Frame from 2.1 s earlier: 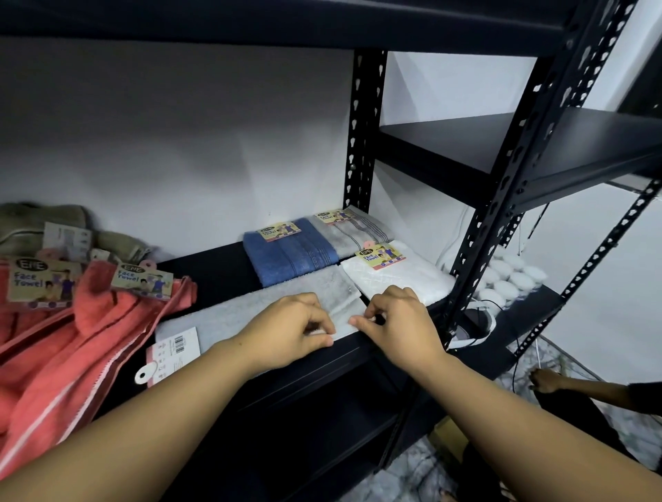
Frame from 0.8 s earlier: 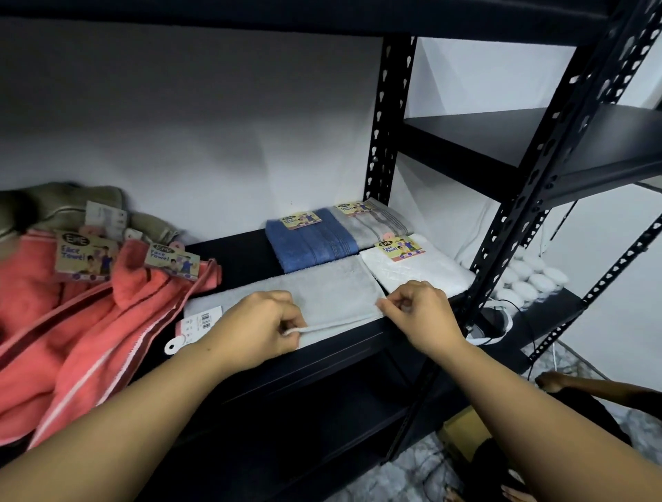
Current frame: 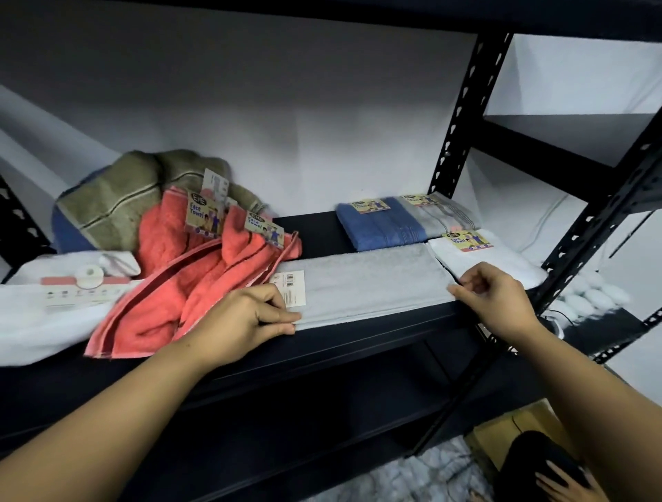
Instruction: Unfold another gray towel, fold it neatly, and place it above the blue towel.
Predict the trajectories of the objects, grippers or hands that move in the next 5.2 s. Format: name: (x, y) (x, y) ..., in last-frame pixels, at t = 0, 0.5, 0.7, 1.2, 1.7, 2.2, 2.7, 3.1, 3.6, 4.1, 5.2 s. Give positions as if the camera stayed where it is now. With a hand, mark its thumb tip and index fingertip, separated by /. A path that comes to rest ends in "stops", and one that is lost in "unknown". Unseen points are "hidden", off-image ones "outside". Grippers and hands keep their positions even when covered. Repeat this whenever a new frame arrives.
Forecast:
light gray face towel: (362, 285) (360, 284) (365, 283) (361, 288) (366, 288) (378, 288) (388, 280) (418, 278) (392, 284) (374, 296) (362, 284)
left hand: (293, 333)/(302, 316) (302, 319)/(301, 300) (314, 272)/(317, 253) (327, 279)/(313, 254) (333, 282)/(314, 261) (369, 288)/(372, 278) (374, 291)/(376, 274) (413, 288)/(410, 270) (332, 307)/(332, 283) (335, 311)/(328, 286) (341, 298)/(323, 260)
right hand: (449, 289)/(462, 290) (423, 263)/(432, 269) (344, 270)/(346, 261) (383, 273)/(387, 249) (418, 280)/(418, 265) (425, 276)/(417, 266) (433, 265)/(417, 242) (450, 232)/(438, 220) (406, 251)/(392, 239) (342, 296)/(328, 283) (354, 285)/(366, 249)

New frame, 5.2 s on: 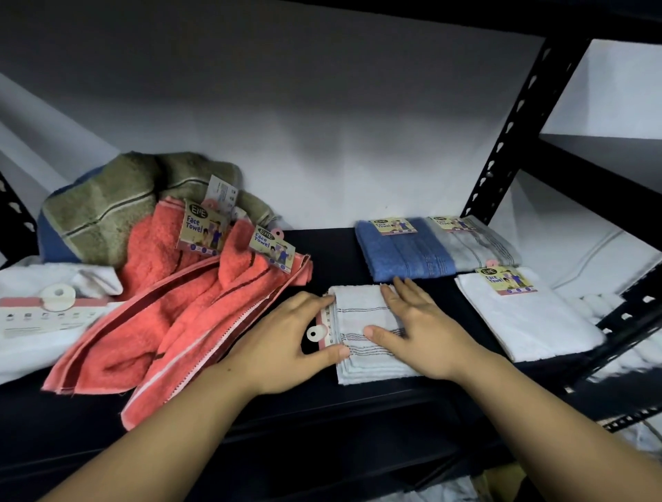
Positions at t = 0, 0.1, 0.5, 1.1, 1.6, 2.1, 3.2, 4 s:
light gray face towel: (374, 326) (374, 328) (381, 327) (386, 331) (390, 338) (428, 311) (484, 235) (477, 238)
left hand: (347, 346)/(332, 291) (350, 332)/(332, 282) (360, 345)/(351, 291) (360, 350)/(352, 297) (372, 371)/(376, 349) (407, 291)/(401, 280) (460, 226)/(461, 212) (468, 221)/(465, 214)
right hand: (365, 327)/(384, 280) (364, 327)/(384, 281) (382, 326)/(402, 280) (345, 398)/(362, 317) (386, 375)/(389, 350) (461, 281)/(456, 285) (487, 199)/(506, 187) (462, 209)/(480, 197)

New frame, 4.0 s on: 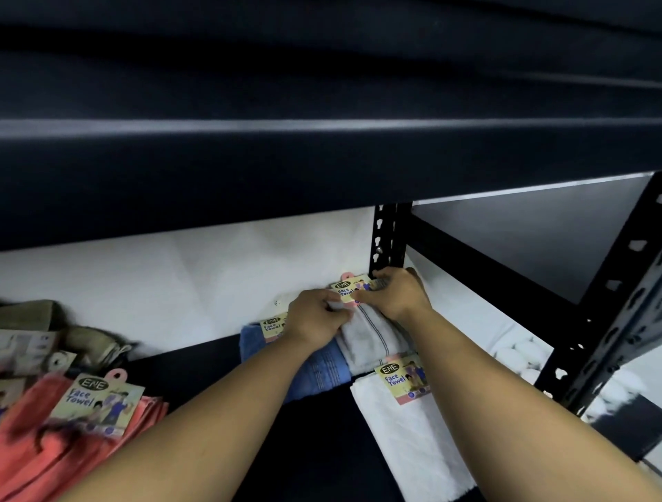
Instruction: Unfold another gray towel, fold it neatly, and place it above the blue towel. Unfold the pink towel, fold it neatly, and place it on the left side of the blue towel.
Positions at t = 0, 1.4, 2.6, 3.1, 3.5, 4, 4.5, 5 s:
light gray face towel: (370, 329) (354, 337) (369, 317) stops
pink striped face towel: (67, 455) (67, 455) (127, 495) outside outside outside outside outside
left hand: (356, 312)/(351, 305) (299, 357)/(285, 316) outside/(33, 413) outside/(110, 437) (186, 471)/(185, 458) (314, 483)/(336, 433) outside outside/(257, 493)
right hand: (353, 295)/(375, 275) (333, 310)/(359, 281) (149, 419)/(150, 406) (227, 440)/(235, 417) outside/(261, 462) (487, 499)/(471, 447) (350, 470)/(375, 462) outside

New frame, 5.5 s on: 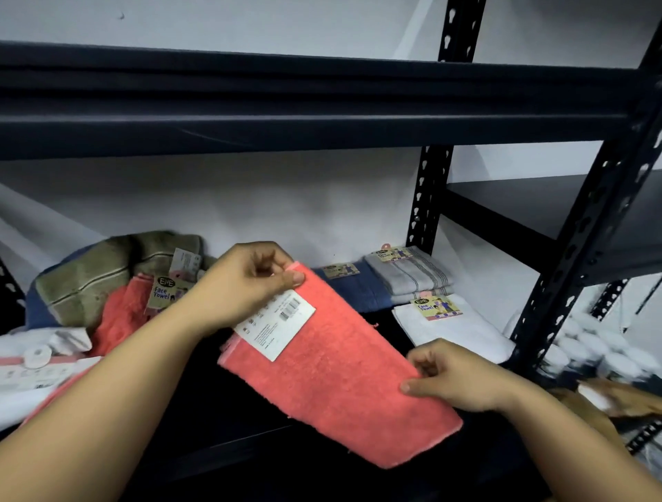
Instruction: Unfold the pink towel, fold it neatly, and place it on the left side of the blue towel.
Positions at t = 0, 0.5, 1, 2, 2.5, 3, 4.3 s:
pink striped face towel: (339, 371) (312, 382) (304, 369) (295, 358) (285, 358) (292, 357) (290, 361)
left hand: (303, 277)/(295, 277) (221, 346)/(214, 352) (232, 346)/(224, 331) (343, 385)/(333, 380) (358, 382)/(350, 366) (372, 370)/(374, 352) (384, 363)/(395, 358)
right hand: (398, 387)/(418, 390) (379, 333)/(368, 329) (352, 330)/(353, 320) (394, 399)/(378, 373) (374, 352)/(372, 352) (396, 372)/(407, 370) (399, 404)/(390, 378)

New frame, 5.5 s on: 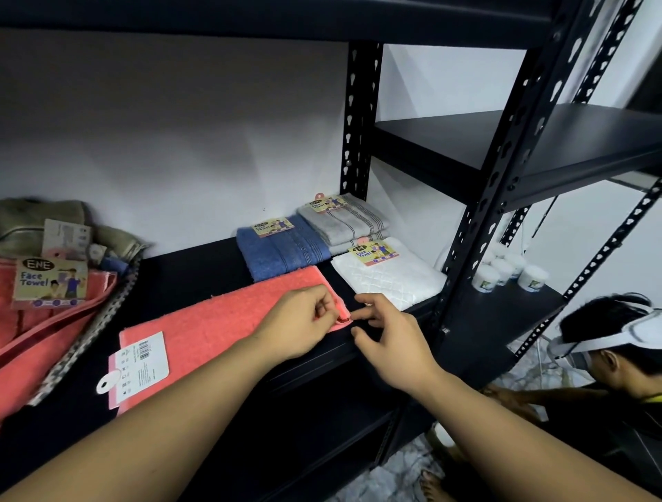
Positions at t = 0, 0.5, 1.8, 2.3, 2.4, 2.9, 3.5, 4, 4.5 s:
pink striped face towel: (228, 331) (226, 330) (233, 327) (227, 334) (217, 339) (231, 335) (247, 330) (254, 330) (260, 324)
left hand: (334, 312)/(331, 317) (338, 320)/(332, 321) (249, 372)/(251, 357) (183, 367)/(190, 353) (161, 333)/(169, 311) (173, 339)/(161, 309) (196, 333)/(177, 305) (234, 342)/(246, 316) (268, 334)/(268, 310)
right hand: (355, 329)/(354, 299) (345, 321)/(340, 319) (302, 325)/(295, 311) (274, 315)/(274, 306) (235, 315)/(232, 299) (262, 313)/(271, 277) (304, 293)/(324, 280) (309, 299)/(311, 265) (287, 267)/(271, 251)

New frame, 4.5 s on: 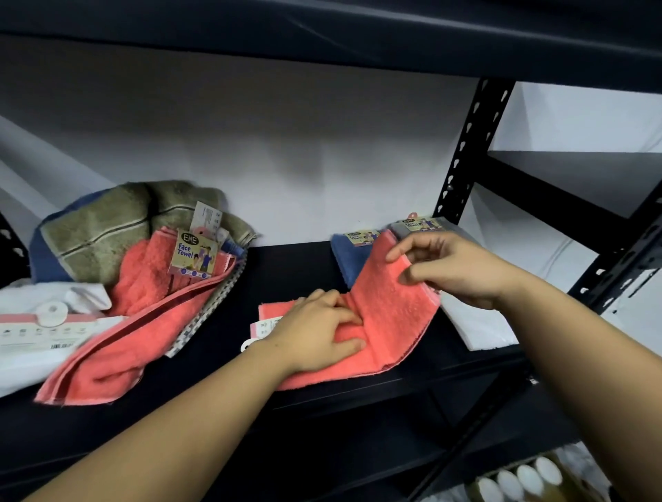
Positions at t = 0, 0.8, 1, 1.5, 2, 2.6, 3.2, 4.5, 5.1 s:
pink striped face towel: (362, 331) (307, 352) (305, 350) (300, 340) (304, 341) (319, 321) (327, 307) (305, 291) (303, 262)
left hand: (366, 343)/(363, 319) (264, 370)/(264, 321) (264, 370)/(264, 325) (261, 369)/(266, 324) (255, 355)/(261, 340) (304, 271)/(300, 254) (306, 270)/(307, 259) (346, 312)/(337, 273) (340, 278)/(333, 247)
right hand: (401, 282)/(389, 265) (269, 348)/(260, 324) (254, 352)/(248, 310) (286, 333)/(297, 295) (266, 345)/(270, 329) (315, 307)/(310, 289) (352, 252)/(344, 263) (357, 281)/(357, 263) (358, 278)/(357, 260)

